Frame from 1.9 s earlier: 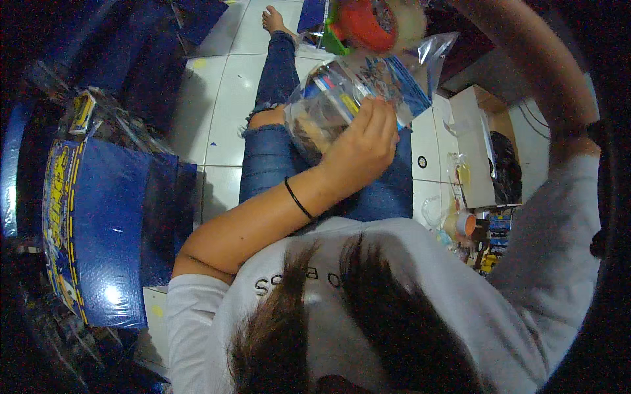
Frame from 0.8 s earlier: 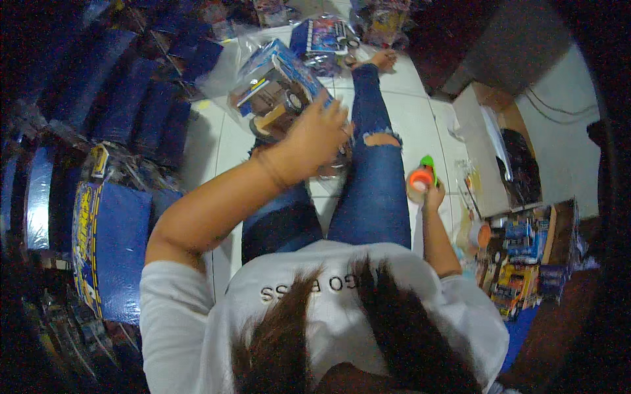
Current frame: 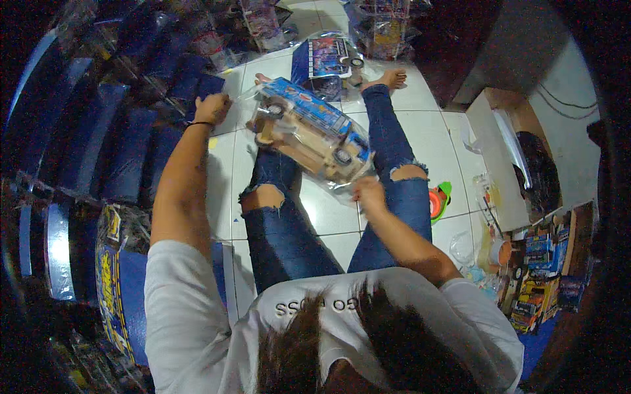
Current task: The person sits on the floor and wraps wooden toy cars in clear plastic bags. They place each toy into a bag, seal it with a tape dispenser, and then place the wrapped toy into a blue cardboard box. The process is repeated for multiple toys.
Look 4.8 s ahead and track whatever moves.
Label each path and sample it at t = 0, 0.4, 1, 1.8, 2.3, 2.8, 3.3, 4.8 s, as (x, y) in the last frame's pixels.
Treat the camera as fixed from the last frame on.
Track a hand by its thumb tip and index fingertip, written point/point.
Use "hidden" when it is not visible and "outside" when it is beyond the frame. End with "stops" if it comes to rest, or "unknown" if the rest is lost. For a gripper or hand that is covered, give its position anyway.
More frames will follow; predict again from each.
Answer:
wooden toy truck in clear plastic bag: (311, 133) (340, 142) (330, 182) (334, 176) (334, 176) (333, 171) (335, 173) (338, 178)
green and orange tape dispenser: (438, 201) hidden hidden hidden (449, 191) (436, 96) (354, 102) (439, 192)
left hand: (227, 103)/(224, 97) (217, 131)/(215, 144) (322, 191)/(303, 160) (334, 171)/(326, 167) (336, 157)/(322, 162) (342, 159)/(332, 162) (348, 158)/(340, 161) (332, 134)/(330, 155)
right hand: (355, 181)/(357, 176) (434, 96)/(437, 86) (352, 153)/(348, 145) (341, 170)/(351, 164) (436, 208)/(449, 212) (446, 108)/(450, 87) (343, 102)/(344, 96) (339, 218)/(380, 173)

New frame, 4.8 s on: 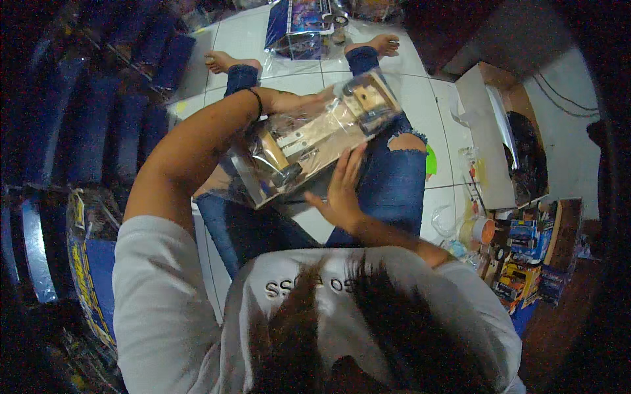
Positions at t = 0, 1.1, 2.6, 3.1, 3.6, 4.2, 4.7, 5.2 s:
wooden toy truck in clear plastic bag: (314, 140) (331, 177) (329, 175) (333, 189) (327, 176) (321, 200) (302, 115) (317, 155)
green and orange tape dispenser: (430, 160) (430, 160) (456, 87) (222, 245) (431, 193) (407, 180) (413, 196) (413, 196)
left hand: (309, 93)/(306, 116) (303, 86)/(278, 39) (344, 256)/(343, 187) (333, 255)/(340, 189) (326, 243)/(332, 195) (355, 223)/(388, 182) (296, 65)/(271, 66) (286, 161)/(251, 120)
right hand: (314, 184)/(361, 137) (311, 98)/(309, 43) (465, 107)/(469, 87) (266, 218)/(259, 175) (464, 203)/(439, 182) (411, 180)/(407, 163) (374, 111)/(359, 99) (343, 54)/(345, 44)

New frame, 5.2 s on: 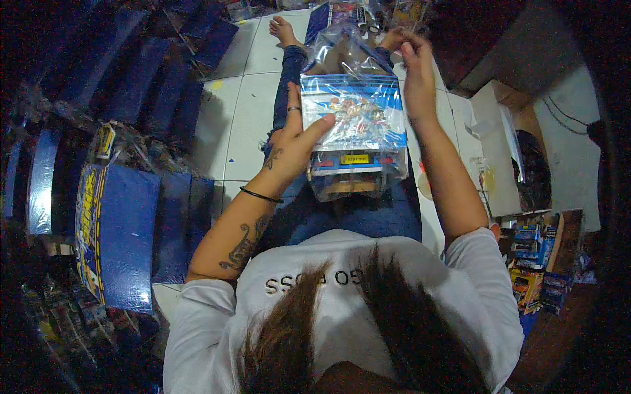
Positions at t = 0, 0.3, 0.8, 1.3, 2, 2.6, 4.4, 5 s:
wooden toy truck in clear plastic bag: (353, 123) (357, 124) (362, 132) (363, 129) (360, 129) (361, 146) (368, 134) (362, 111)
green and orange tape dispenser: (424, 179) (424, 179) (424, 179) (424, 179) (435, 174) (356, 75) (436, 173) (436, 173)
left hand: (329, 121)/(298, 89) (343, 121)/(313, 55) (348, 154)/(371, 74) (348, 167)/(359, 103) (359, 171)/(376, 121) (361, 170)/(373, 130) (426, 136)/(414, 103) (346, 127)/(303, 65)
right hand: (385, 42)/(384, 38) (370, 22)/(379, 4) (362, 174)/(374, 110) (367, 138)/(384, 76) (434, 170)/(453, 152) (384, 73)/(380, 19) (425, 128)/(441, 92) (399, 48)/(370, 50)

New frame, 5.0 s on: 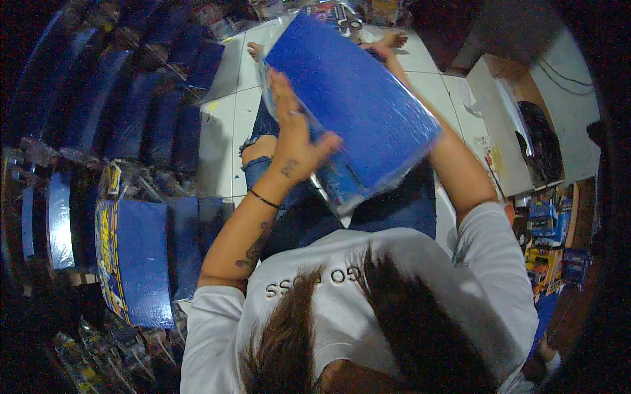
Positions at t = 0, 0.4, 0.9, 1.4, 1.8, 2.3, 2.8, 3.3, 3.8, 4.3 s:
wooden toy truck in clear plastic bag: (347, 113) (305, 153) (303, 136) (283, 142) (284, 144) (279, 146) (275, 148) (279, 150) (280, 149) (272, 150)
left hand: (331, 133)/(280, 79) (383, 195)/(387, 155) (282, 150)/(268, 139) (260, 142)/(256, 140) (256, 135)/(255, 134) (254, 116)/(257, 119) (260, 115)/(261, 117) (266, 110)/(269, 112) (268, 122)/(259, 119) (261, 107)/(274, 114)
right hand: (375, 41)/(348, 48) (279, 102)/(292, 115) (249, 104)/(239, 88) (278, 99)/(273, 87) (286, 111)/(288, 102) (272, 109)/(267, 106) (264, 108)/(265, 101) (278, 113)/(276, 104) (288, 110)/(278, 99) (270, 111)/(265, 103)

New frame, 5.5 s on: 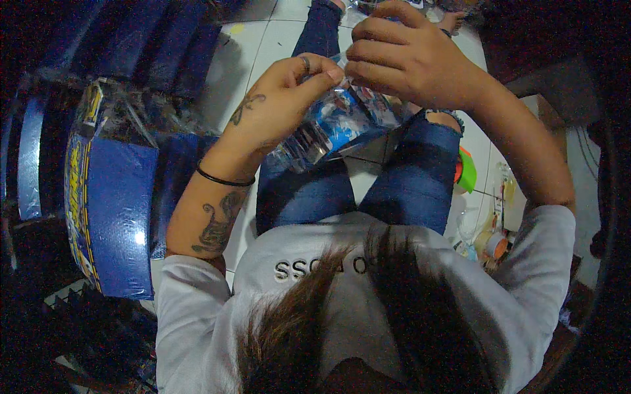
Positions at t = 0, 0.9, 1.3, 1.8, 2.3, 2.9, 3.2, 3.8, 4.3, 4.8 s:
wooden toy truck in clear plastic bag: (340, 116) (342, 114) (343, 112) (357, 111) (356, 113) (358, 106) (353, 111) (351, 116) (356, 108) (342, 112)
left hand: (339, 76)/(338, 76) (327, 95)/(314, 85) (342, 76)/(335, 71) (339, 99)/(333, 94) (344, 96)/(336, 88) (346, 95)/(340, 90) (330, 111)/(326, 103) (345, 94)/(337, 87) (347, 98)/(343, 91) (305, 131)/(300, 126)
right hand: (363, 72)/(358, 64) (380, 84)/(368, 70) (363, 80)/(358, 72) (381, 74)/(373, 60) (377, 88)/(372, 79) (400, 69)/(398, 59) (382, 88)/(374, 75) (377, 91)/(373, 77) (384, 80)/(377, 71) (378, 100)/(374, 91)

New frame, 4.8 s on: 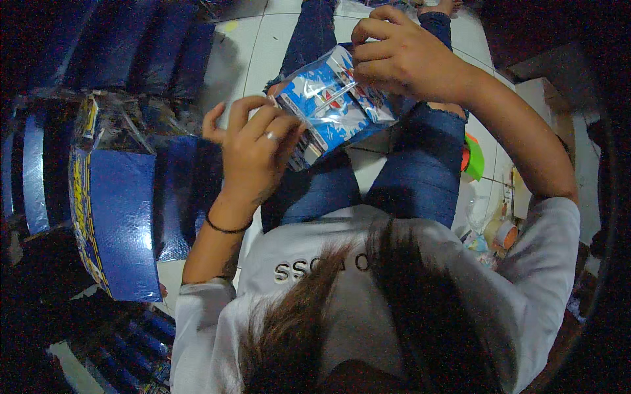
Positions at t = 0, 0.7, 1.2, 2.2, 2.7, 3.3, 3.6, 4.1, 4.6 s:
wooden toy truck in clear plastic bag: (337, 103) (336, 108) (347, 101) (348, 106) (354, 101) (360, 109) (358, 112) (367, 100) (366, 95)
green and orange tape dispenser: (471, 158) (471, 158) (471, 158) (471, 158) (471, 158) (520, 111) (321, 96) (305, 70) (307, 72)
left hand: (301, 126)/(295, 121) (341, 76)/(336, 81) (337, 99)/(330, 94) (305, 128)/(303, 119) (343, 154)/(335, 116) (356, 165)/(355, 129) (354, 159)/(358, 125) (352, 156)/(357, 128) (355, 156)/(357, 121)
right hand: (375, 89)/(369, 80) (374, 85)/(350, 72) (383, 69)/(366, 56) (348, 143)/(331, 119) (363, 142)/(354, 115) (531, 120)/(531, 106) (333, 64)/(337, 34) (315, 52)/(328, 30) (269, 34)/(288, 8)

